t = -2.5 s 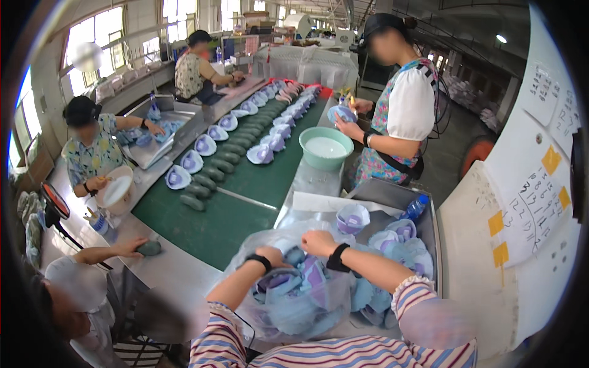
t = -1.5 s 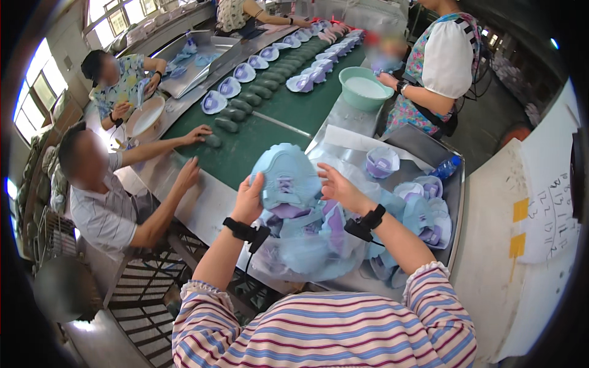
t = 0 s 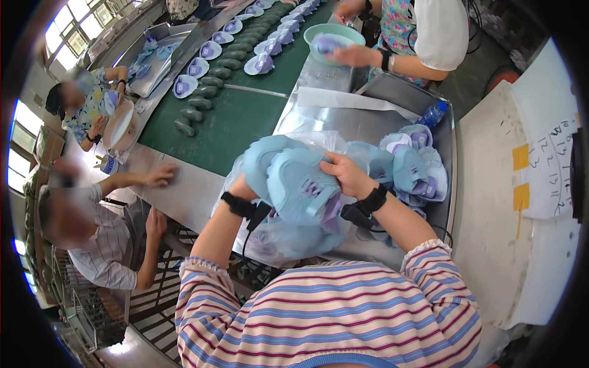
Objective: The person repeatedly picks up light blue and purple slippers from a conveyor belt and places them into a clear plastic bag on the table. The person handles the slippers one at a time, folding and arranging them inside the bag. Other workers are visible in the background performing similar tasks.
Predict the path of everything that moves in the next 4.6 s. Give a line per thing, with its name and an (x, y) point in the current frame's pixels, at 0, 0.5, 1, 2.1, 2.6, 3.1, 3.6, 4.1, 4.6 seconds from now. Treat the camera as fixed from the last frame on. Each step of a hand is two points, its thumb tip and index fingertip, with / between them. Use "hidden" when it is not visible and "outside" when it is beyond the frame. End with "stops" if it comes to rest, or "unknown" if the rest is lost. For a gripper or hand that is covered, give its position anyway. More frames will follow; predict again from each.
clear plastic bag: (294, 202) (294, 202) (293, 204) (290, 207) (290, 207) (290, 207) (290, 207) (290, 207) (279, 198)
bunch of light blue shoe uppers: (293, 179) (353, 128) (344, 128) (344, 128) (344, 128) (344, 128) (344, 128) hidden hidden
light blue and purple shoe upper: hidden hidden (270, 208) (281, 180) (268, 168) (260, 175) (259, 176) (261, 187) (197, 179)
light blue and purple shoe upper: hidden hidden hidden (295, 220) (315, 188) (368, 125) (368, 125) hidden hidden
left hand: (284, 174)/(290, 154) (267, 183)/(264, 168) (250, 210)/(257, 203) (259, 196)/(275, 179) (248, 189)/(267, 175) (250, 211)/(260, 181) (250, 189)/(256, 172) (283, 196)/(277, 176) (195, 168)/(196, 170)
right hand: (320, 162)/(310, 160) (387, 120)/(391, 114) (346, 237)/(345, 224) (316, 202)/(320, 202) (332, 175)/(322, 154) (385, 134)/(392, 97) (317, 212)/(298, 207) (290, 183)/(286, 154) (332, 233)/(322, 218)

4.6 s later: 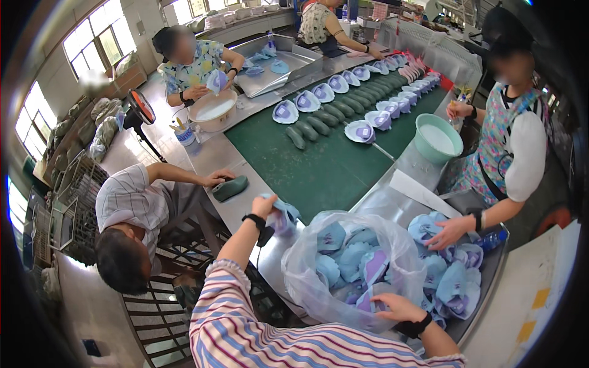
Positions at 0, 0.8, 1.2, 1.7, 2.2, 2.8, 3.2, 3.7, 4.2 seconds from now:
clear plastic bag: (352, 271) (372, 281) (371, 293) stops
light blue and purple shoe upper: (281, 213) (262, 162) (262, 162) (262, 162) (262, 162) (262, 162) hidden hidden hidden
light blue and purple shoe upper: hidden hidden (373, 272) (342, 251) (348, 242) (340, 226) (358, 246) (369, 266) (360, 271)
light blue and purple shoe upper: hidden hidden hidden hidden (404, 266) (406, 276) (408, 269) (392, 271) (367, 275)
left hand: (275, 195)/(274, 197) (367, 252)/(353, 225) (364, 278)/(374, 255) (327, 255)/(328, 235) (333, 247)/(330, 228) (321, 231)/(331, 226) (337, 245)/(342, 235) (358, 269)/(360, 240) (356, 263)/(352, 254)
right hand: (375, 316)/(372, 300) (405, 263)/(408, 247) (377, 277)/(388, 259) (407, 290)/(412, 279) (390, 291)/(380, 285) (416, 297)/(426, 260) (415, 288)/(432, 257) (405, 283)/(411, 260) (380, 282)/(389, 260)

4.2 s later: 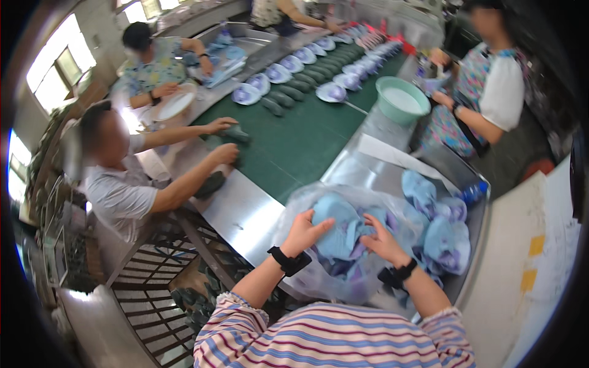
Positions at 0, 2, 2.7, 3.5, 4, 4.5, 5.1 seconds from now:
light blue and purple shoe upper: (333, 225) (213, 122) (213, 122) (213, 122) (213, 122) hidden hidden
light blue and purple shoe upper: hidden (322, 215) (315, 240) (364, 252) (255, 161) (209, 90) (226, 118)
light blue and purple shoe upper: hidden (345, 236) (392, 226) (375, 243) hidden hidden hidden
left hand: (331, 223)/(326, 215) (326, 224)/(326, 206) (311, 223)/(315, 221) (353, 250)/(352, 228) (250, 168)/(249, 165) (211, 115)/(200, 109) (291, 218)/(295, 202)
right hand: (360, 240)/(366, 217) (369, 238)/(359, 233) (417, 217)/(407, 211) (372, 234)/(369, 229) (359, 253)/(354, 250) (360, 254)/(355, 251) (377, 222)/(377, 210)

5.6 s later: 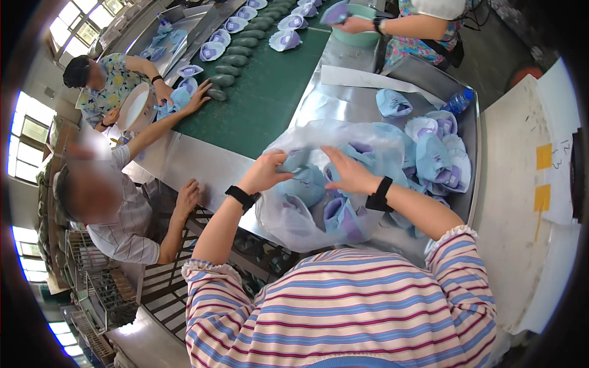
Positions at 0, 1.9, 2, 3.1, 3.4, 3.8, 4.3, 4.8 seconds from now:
clear plastic bag: (327, 186) (312, 170) stops
bunch of light blue shoe uppers: (308, 182) (325, 214) (322, 215) (447, 136) (428, 158) (428, 158) hidden hidden
light blue and purple shoe upper: hidden hidden hidden (298, 184) (320, 188) (227, 185) (216, 160) (180, 96)
light blue and purple shoe upper: hidden (283, 142) (283, 142) (283, 142) (283, 142) (285, 136) (390, 108) (388, 118)
left hand: (294, 176)/(288, 163) (283, 182)/(272, 195) (282, 176)/(271, 190) (286, 198)/(290, 188) (304, 194)/(310, 189) (228, 200)/(226, 193) (220, 170)/(218, 167) (179, 107)/(176, 100)
right hand: (329, 185)/(324, 155) (351, 200)/(340, 201) (341, 206)/(335, 207) (466, 136)/(452, 131) (334, 166)/(333, 160) (318, 152)/(314, 152) (417, 94)/(415, 93) (412, 137)/(413, 121)

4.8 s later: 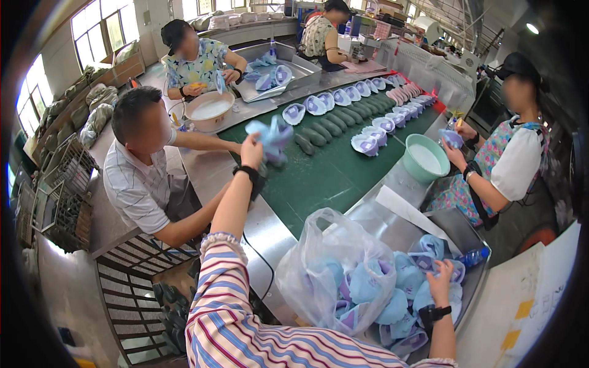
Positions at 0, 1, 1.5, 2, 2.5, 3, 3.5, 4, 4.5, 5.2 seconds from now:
clear plastic bag: (336, 271) (336, 271) (336, 271) (336, 271) (336, 271) (336, 271) (336, 271) (358, 287) (356, 281) (365, 290)
light blue and purple shoe upper: (270, 138) (317, 166) stops
light blue and purple shoe upper: hidden (376, 274) (379, 291) (401, 284) (399, 279) (360, 288) (377, 291) (394, 294) (450, 287) (448, 285)
light blue and purple shoe upper: hidden hidden hidden (365, 271) (349, 278) (362, 246) (378, 272) (397, 283) (444, 287) hidden
left hand: (259, 144)/(259, 135) (349, 295)/(359, 280) (355, 293)/(372, 273) (358, 296)/(369, 283) (332, 259)/(342, 267) (342, 272)/(351, 263) (358, 274)/(368, 267) (364, 286)/(365, 283) (359, 256)/(363, 252) (342, 260)/(348, 260)
right hand: (428, 276)/(435, 263) (385, 275)/(380, 265) (384, 282)/(388, 267) (420, 277)/(417, 274) (419, 279)/(412, 275) (374, 308)/(378, 300) (414, 283)/(406, 276) (425, 294)/(419, 290) (467, 297)/(476, 295) (386, 275)/(391, 265)

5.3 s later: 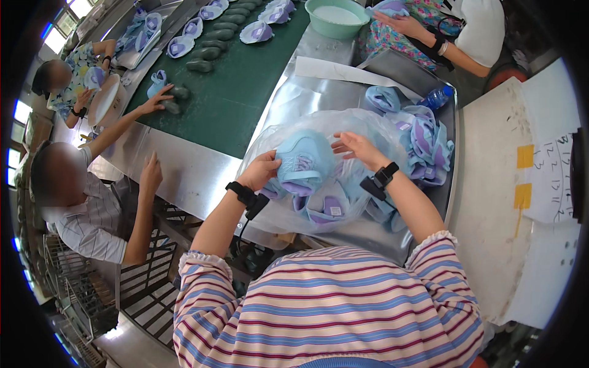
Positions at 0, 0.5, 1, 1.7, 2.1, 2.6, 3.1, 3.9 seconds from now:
light blue and purple shoe upper: (304, 163) (287, 165) (293, 159) (282, 153) (270, 147) (212, 176) (203, 180) (167, 132)
light blue and purple shoe upper: (324, 204) (317, 207) (331, 193) (344, 162) (332, 152) hidden hidden hidden
light blue and purple shoe upper: hidden hidden hidden hidden hidden (277, 178) (290, 174) hidden
left hand: (281, 159)/(289, 154) (280, 169)/(285, 156) (297, 176)/(297, 175) (267, 176)/(277, 154) (259, 173)/(265, 151) (196, 198)/(195, 181) (189, 201)/(181, 186) (158, 140)/(149, 141)
right hand: (339, 141)/(336, 135) (303, 198)/(309, 184) (348, 201)/(344, 192) (372, 154)/(365, 137) (358, 134)/(352, 117) (348, 133)/(342, 122) (304, 193)/(301, 180) (364, 164)/(362, 129)

